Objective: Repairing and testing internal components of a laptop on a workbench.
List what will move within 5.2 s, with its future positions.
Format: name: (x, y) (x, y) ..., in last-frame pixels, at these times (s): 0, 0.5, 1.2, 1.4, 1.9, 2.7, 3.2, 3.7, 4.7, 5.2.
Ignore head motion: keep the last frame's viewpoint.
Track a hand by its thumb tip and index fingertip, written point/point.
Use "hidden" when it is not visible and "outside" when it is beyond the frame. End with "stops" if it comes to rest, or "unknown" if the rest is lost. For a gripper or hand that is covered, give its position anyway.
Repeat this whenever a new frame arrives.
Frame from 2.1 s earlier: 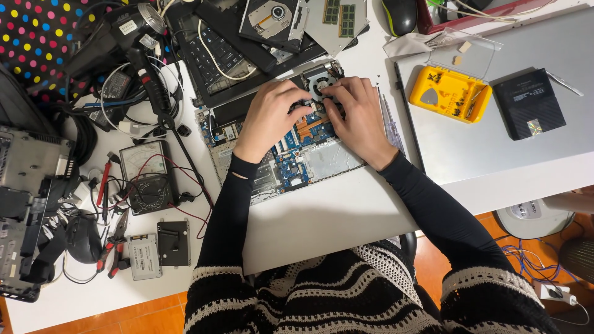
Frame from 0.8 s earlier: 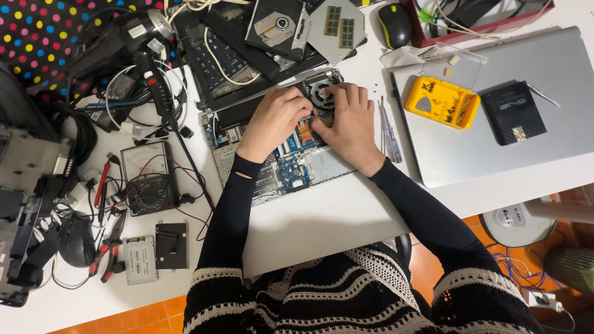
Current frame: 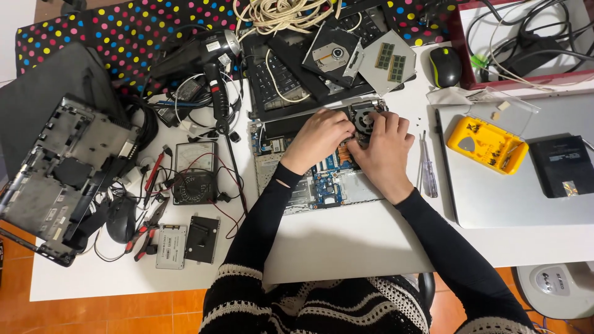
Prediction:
left hand: (348, 136)/(348, 133) (351, 138)/(350, 134) (349, 135)/(349, 131) (349, 136)/(349, 132) (350, 135)/(348, 134) (350, 137)/(350, 134) (348, 140)/(349, 137) (346, 138)/(350, 132) (355, 176)/(351, 126) (355, 174)/(359, 131)
right hand: (352, 144)/(373, 116) (351, 142)/(374, 115) (355, 141)/(372, 113) (354, 142)/(372, 113) (353, 142)/(370, 114) (353, 140)/(369, 114) (352, 142)/(368, 117) (356, 142)/(369, 118) (374, 139)/(376, 132) (376, 137)/(378, 130)

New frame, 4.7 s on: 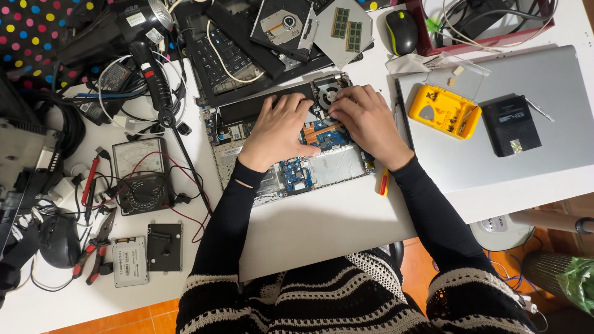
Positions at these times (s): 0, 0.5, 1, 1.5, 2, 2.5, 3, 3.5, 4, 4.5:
left hand: (316, 157)/(307, 103) (316, 155)/(316, 109) (317, 122)/(310, 114) (314, 116)/(309, 116) (320, 127)/(313, 114) (322, 139)/(317, 109) (322, 140)/(317, 109) (322, 140)/(317, 108) (322, 142)/(311, 99) (290, 145)/(292, 106)
right hand: (333, 116)/(334, 108) (334, 114)/(336, 107) (331, 117)/(331, 110) (330, 116)/(330, 108) (333, 121)/(332, 112) (330, 120)/(329, 111) (331, 122)/(329, 112) (330, 123)/(328, 112) (329, 120)/(327, 112) (329, 124)/(319, 115)

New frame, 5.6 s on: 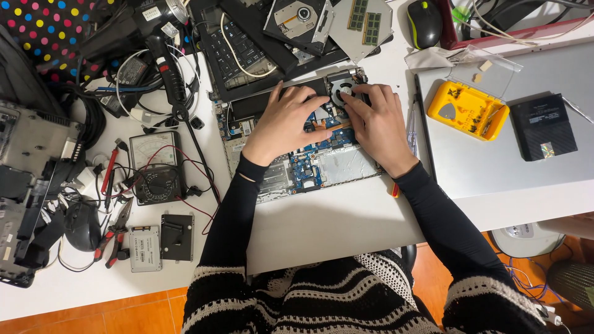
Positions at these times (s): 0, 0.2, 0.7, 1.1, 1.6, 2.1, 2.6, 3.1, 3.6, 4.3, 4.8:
left hand: (332, 137)/(326, 100) (333, 135)/(326, 98) (274, 100)/(262, 55) (221, 173)/(199, 144) (167, 318)/(143, 302) outside (250, 160)/(237, 144) (301, 164)/(289, 125) (307, 169)/(299, 136) (307, 166)/(293, 128) (269, 198)/(243, 169)
right hand: (350, 110)/(342, 94) (350, 110)/(342, 94) (361, 119)/(335, 101) (356, 118)/(335, 106) (354, 122)/(336, 111) (344, 129)/(342, 119) (341, 134)/(344, 132) (344, 130)/(339, 120) (433, 152)/(434, 142) (397, 194)/(402, 178) (411, 193)/(408, 185)

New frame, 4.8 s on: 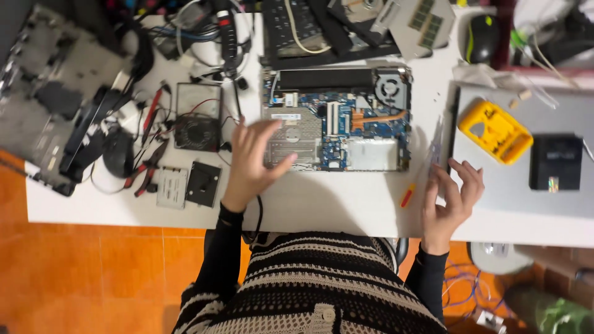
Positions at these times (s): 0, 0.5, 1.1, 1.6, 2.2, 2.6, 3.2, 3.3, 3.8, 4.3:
left hand: (295, 155)/(277, 120) (294, 171)/(274, 140) (262, 121)/(273, 103) (247, 117)/(257, 90) (236, 111)/(247, 87) (233, 108)/(244, 90) (271, 113)/(259, 89) (284, 116)/(266, 89) (287, 117)/(261, 91) (325, 178)/(314, 114)
right hand: (434, 178)/(433, 169) (386, 149)/(381, 136) (370, 136)/(375, 116) (365, 140)/(374, 112) (413, 114)/(415, 95) (414, 113)/(411, 99) (391, 115)/(405, 90) (384, 119)/(402, 91) (376, 124)/(400, 91) (357, 143)/(388, 97)

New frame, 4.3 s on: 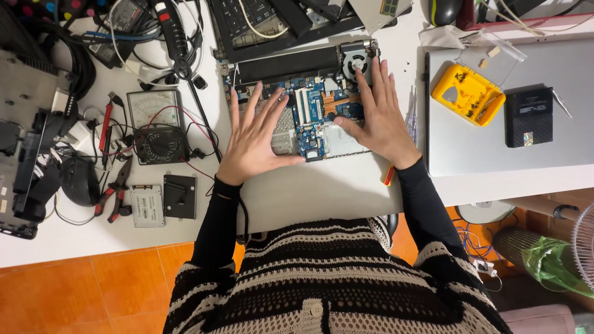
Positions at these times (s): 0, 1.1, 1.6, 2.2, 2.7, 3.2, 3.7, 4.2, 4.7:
black hair dryer: (166, 19) (166, 19) (166, 19) (166, 19) (166, 19) (166, 19) (166, 19) (181, 17) (223, 48)
left hand: (303, 166)/(282, 98) (294, 170)/(265, 108) (298, 178)/(292, 156) (314, 182)/(307, 153) (314, 180)/(307, 153) (314, 180)/(305, 152) (319, 184)/(307, 155) (316, 190)/(302, 164) (241, 177)/(226, 152)
right hand: (332, 124)/(359, 69) (329, 174)/(326, 146) (325, 172)/(315, 152) (320, 182)/(314, 160) (320, 184)/(314, 161) (319, 184)/(312, 163) (314, 166)/(306, 150) (159, 29)/(174, 14) unknown

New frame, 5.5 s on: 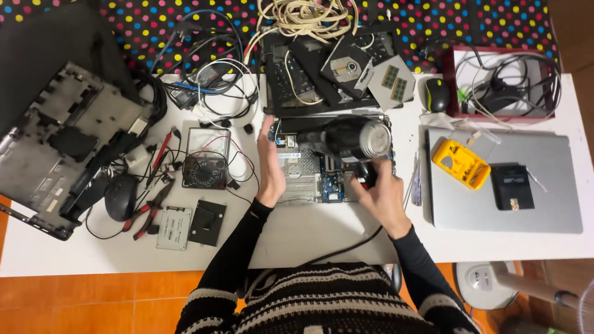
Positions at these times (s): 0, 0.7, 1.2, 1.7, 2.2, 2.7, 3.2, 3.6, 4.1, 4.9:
black hair dryer: (351, 139) (358, 155) (452, 170) (458, 154) (438, 170) (360, 82) (247, 46) (235, 42) stops
left hand: (271, 143)/(270, 118) (267, 140)/(273, 116) (270, 141)/(273, 117) (271, 140)/(273, 115) (266, 145)/(267, 119) (266, 145)/(257, 125) (267, 156)/(251, 135) (277, 161)/(267, 142) (296, 169)/(292, 152) (270, 180)/(271, 170)
right hand: (355, 177)/(374, 160) (363, 192)/(381, 177) (431, 203)/(455, 204) (434, 190)/(458, 189) (418, 204)/(443, 201) (357, 131)/(379, 111) (243, 56)/(255, 45) (234, 65)/(251, 53) (187, 114)/(176, 107) (185, 135)/(175, 133)

